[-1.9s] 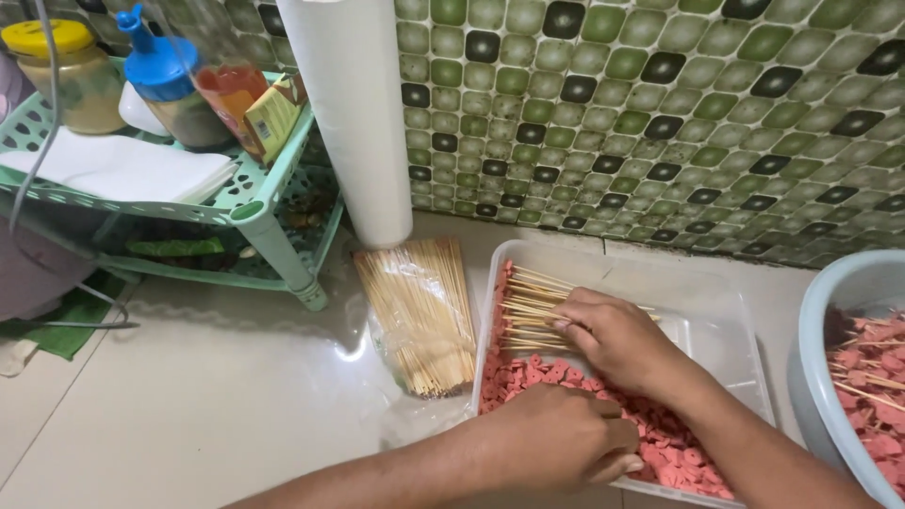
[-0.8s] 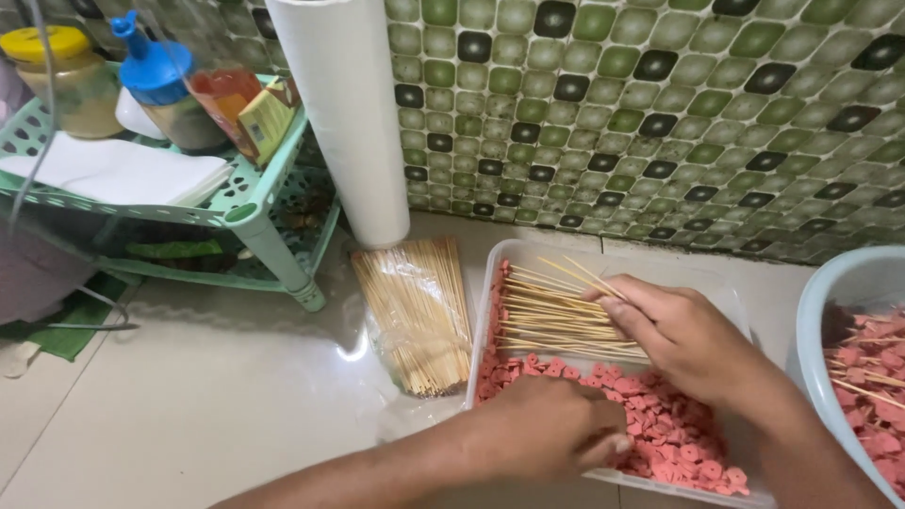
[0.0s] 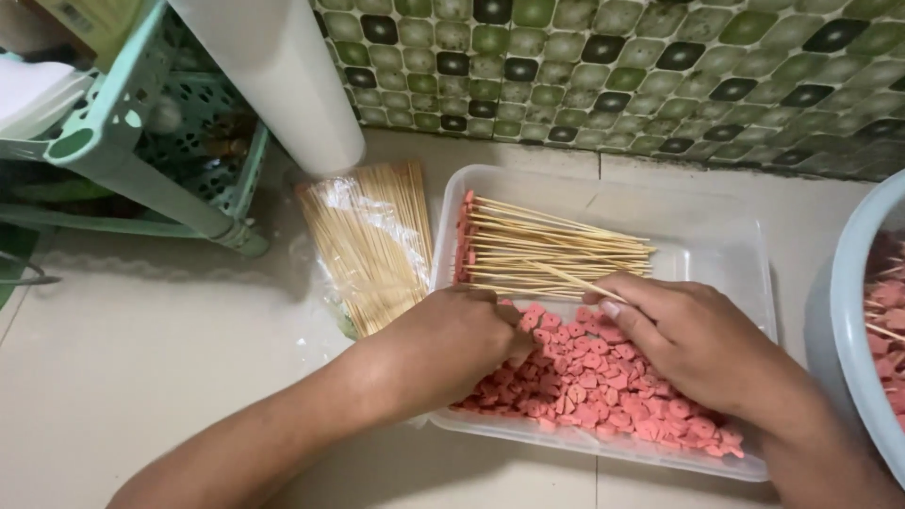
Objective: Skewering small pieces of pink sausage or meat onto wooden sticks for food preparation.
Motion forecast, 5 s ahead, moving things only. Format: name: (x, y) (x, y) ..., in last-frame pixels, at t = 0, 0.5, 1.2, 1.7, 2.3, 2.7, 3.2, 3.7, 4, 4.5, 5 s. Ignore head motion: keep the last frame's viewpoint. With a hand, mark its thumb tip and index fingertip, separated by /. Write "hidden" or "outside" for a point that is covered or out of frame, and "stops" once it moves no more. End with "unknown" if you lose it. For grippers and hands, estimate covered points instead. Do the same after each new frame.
wooden skewer: (597, 290) (621, 257) (645, 248) (634, 260) (630, 268) (628, 270) (630, 268) (628, 268) (637, 266) (618, 260) (549, 238)
wooden skewer: (590, 288) (617, 257) (639, 248) (628, 262) hidden hidden hidden hidden hidden hidden hidden
pink sausage slice: hidden hidden (551, 240) (540, 233) (540, 237) (544, 245) (551, 241) (552, 247) (558, 232) (539, 238) (479, 214)
left hand: (480, 344)/(511, 358) (507, 351)/(498, 369) (544, 250)/(560, 234) (541, 246)/(547, 217) (540, 247)/(551, 220) (544, 256)/(554, 228) (542, 253)/(555, 220) (552, 260)/(559, 231) (496, 227)/(520, 212) (621, 435)/(586, 396) (615, 465)/(581, 407)
right hand: (612, 312)/(584, 301) (632, 280)/(600, 258) (647, 281)/(643, 250) (640, 290)/(637, 276) (633, 292)/(624, 281) (631, 293)/(625, 283) (633, 290)/(626, 280) (630, 292)/(625, 282) (638, 285)/(634, 277) (622, 268)/(620, 267) (551, 247)/(554, 248)

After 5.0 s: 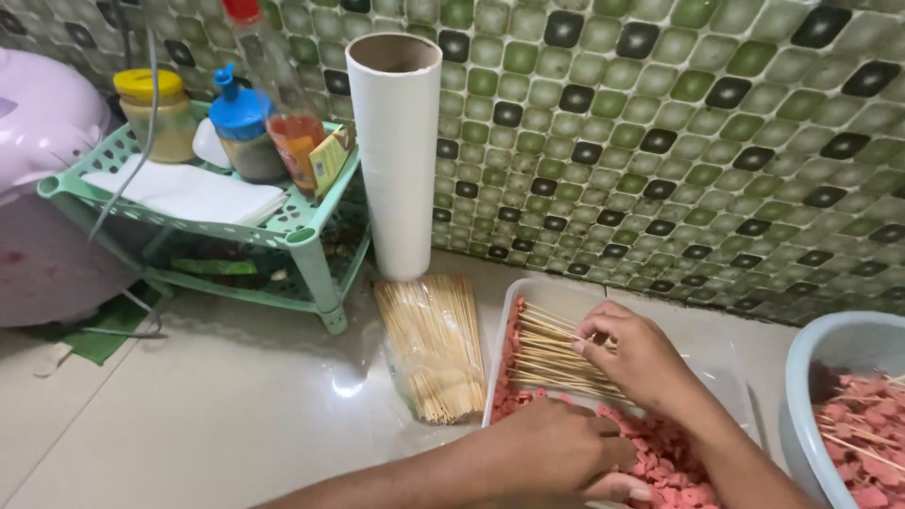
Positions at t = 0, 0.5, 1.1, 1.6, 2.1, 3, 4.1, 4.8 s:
wooden skewer: hidden hidden hidden (628, 323) (620, 364) (622, 369) stops
left hand: (645, 493)/(611, 465) (643, 489)/(611, 465) (643, 486)/(609, 463) (624, 451)/(601, 439) (542, 410)/(583, 399) (553, 412)/(544, 415) (580, 328)/(580, 320) (582, 338)/(579, 326)
right hand: (576, 344)/(577, 346) (564, 347)/(565, 353) (557, 351)/(561, 358) (621, 326)/(609, 320) (628, 383)/(611, 371) (630, 389)/(615, 376) stops

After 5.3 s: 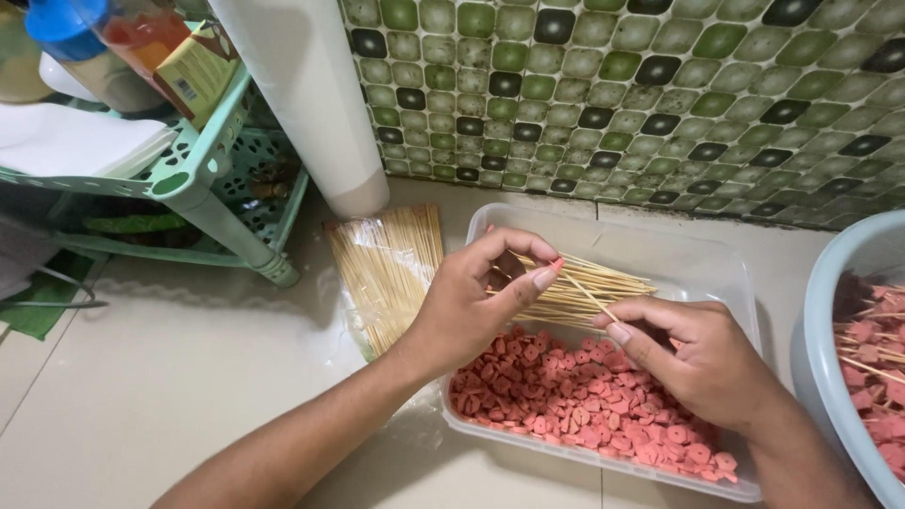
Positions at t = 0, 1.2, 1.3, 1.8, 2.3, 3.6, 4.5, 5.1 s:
wooden skewer: (608, 312) (628, 295) (632, 292) (589, 296) (559, 277) hidden hidden hidden
pink sausage slice: (556, 264) (558, 255) (563, 249) (516, 275) (491, 262) hidden hidden hidden
left hand: (551, 274)/(554, 261) (524, 253)/(529, 270) (566, 308)/(563, 321) (616, 456)/(595, 429) (613, 452)/(594, 428) (564, 412)/(584, 410) (342, 364)/(344, 290) (420, 392)/(351, 266)
right hand: (615, 332)/(595, 320) (633, 309)/(633, 307) (635, 304)/(634, 303) (602, 300)/(597, 303) (564, 278)/(559, 278) (590, 265)/(576, 252) (408, 342)/(402, 341) (397, 351)/(409, 335)

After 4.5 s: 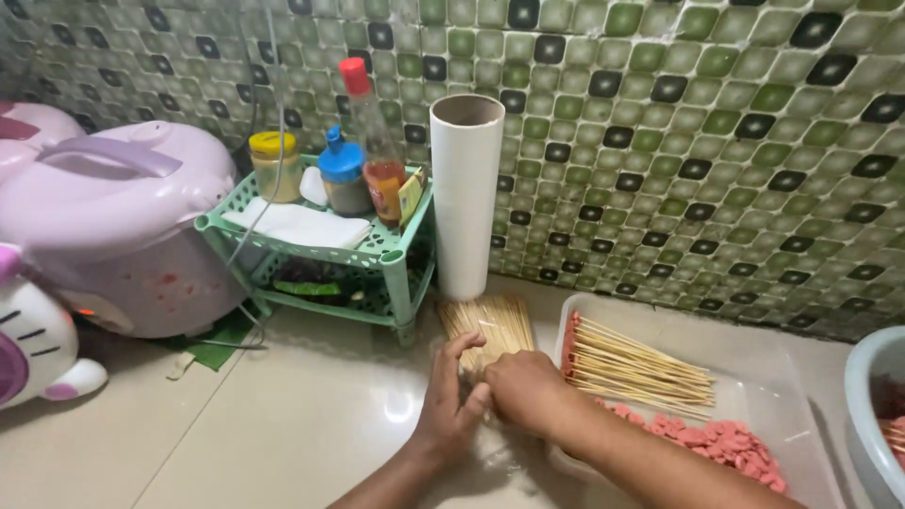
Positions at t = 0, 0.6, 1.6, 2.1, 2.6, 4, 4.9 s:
bundle of wooden skewers: hidden hidden hidden hidden hidden (641, 342) (661, 325)
left hand: (484, 386)/(476, 339) (514, 440)/(470, 327) (507, 431)/(470, 328) (496, 424)/(470, 327) (503, 439)/(480, 335) (616, 377)/(602, 315) (677, 322)/(688, 364)
right hand: (503, 397)/(496, 398) (498, 400)/(507, 389) (488, 400)/(507, 398) (483, 397)/(504, 389) (476, 398)/(494, 390) (683, 414)/(662, 425) (649, 422)/(614, 401)

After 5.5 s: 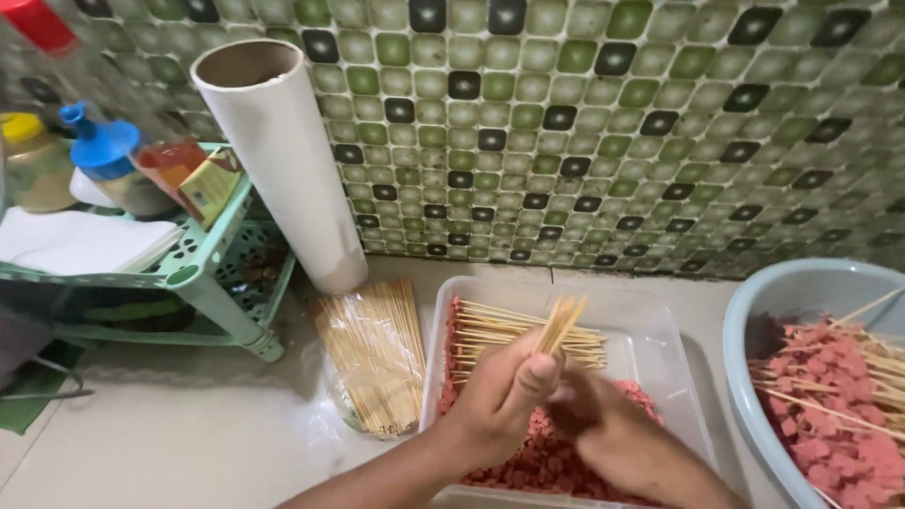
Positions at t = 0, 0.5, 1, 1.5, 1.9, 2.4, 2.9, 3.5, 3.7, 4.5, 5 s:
bundle of wooden skewers: (553, 339) (575, 342) (574, 344) (556, 331) (540, 347) (546, 357) (648, 326) (723, 397) (704, 378) (561, 359) (554, 366)
left hand: (545, 362)/(553, 393) (573, 363)/(619, 338) (573, 369)/(613, 342) (555, 358)/(560, 389) (539, 350)/(582, 368) (529, 324)/(551, 267) (491, 306)/(525, 271) (509, 359)/(563, 336) (500, 365)/(556, 339) (571, 353)/(585, 366) (566, 343)/(546, 257)
right hand: (529, 393)/(505, 401) (602, 386)/(616, 293) (604, 381)/(601, 301) (617, 368)/(624, 279) (546, 388)/(525, 337) (547, 392)/(524, 383) (643, 363)/(613, 381) (656, 405)/(639, 429) (643, 386)/(617, 423) (547, 398)/(553, 411) (550, 388)/(527, 390)

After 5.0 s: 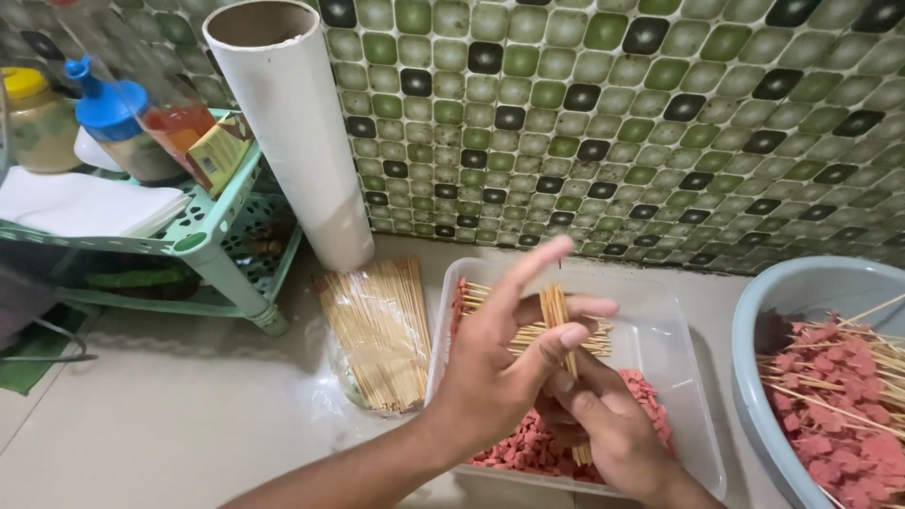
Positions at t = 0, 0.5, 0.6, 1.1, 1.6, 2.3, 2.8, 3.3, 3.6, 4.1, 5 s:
bundle of wooden skewers: (566, 353) (566, 357) (566, 356) (571, 335) (570, 335) (567, 343) (564, 345) (580, 328) (582, 319) (584, 330) (570, 335)
pink sausage slice: hidden hidden hidden hidden hidden hidden hidden hidden (546, 363) (506, 294) (506, 289)
left hand: (584, 329)/(565, 241) (581, 337)/(584, 281) (577, 332)/(580, 285) (569, 322)/(550, 234) (485, 389)/(528, 398) (449, 393)/(490, 420) (455, 408)/(487, 434) (498, 404)/(501, 413) (543, 366)/(546, 363) (503, 307)/(508, 298) (503, 302)/(509, 285)
right hand: (558, 376)/(533, 378) (562, 377)/(531, 360) (563, 374)/(527, 345) (567, 361)/(555, 369) (571, 353)/(559, 352) (571, 363)/(568, 352) (571, 366)/(566, 352) (578, 349)/(573, 330) (579, 344)/(569, 325) (574, 356)/(572, 338) (568, 352)/(560, 346)

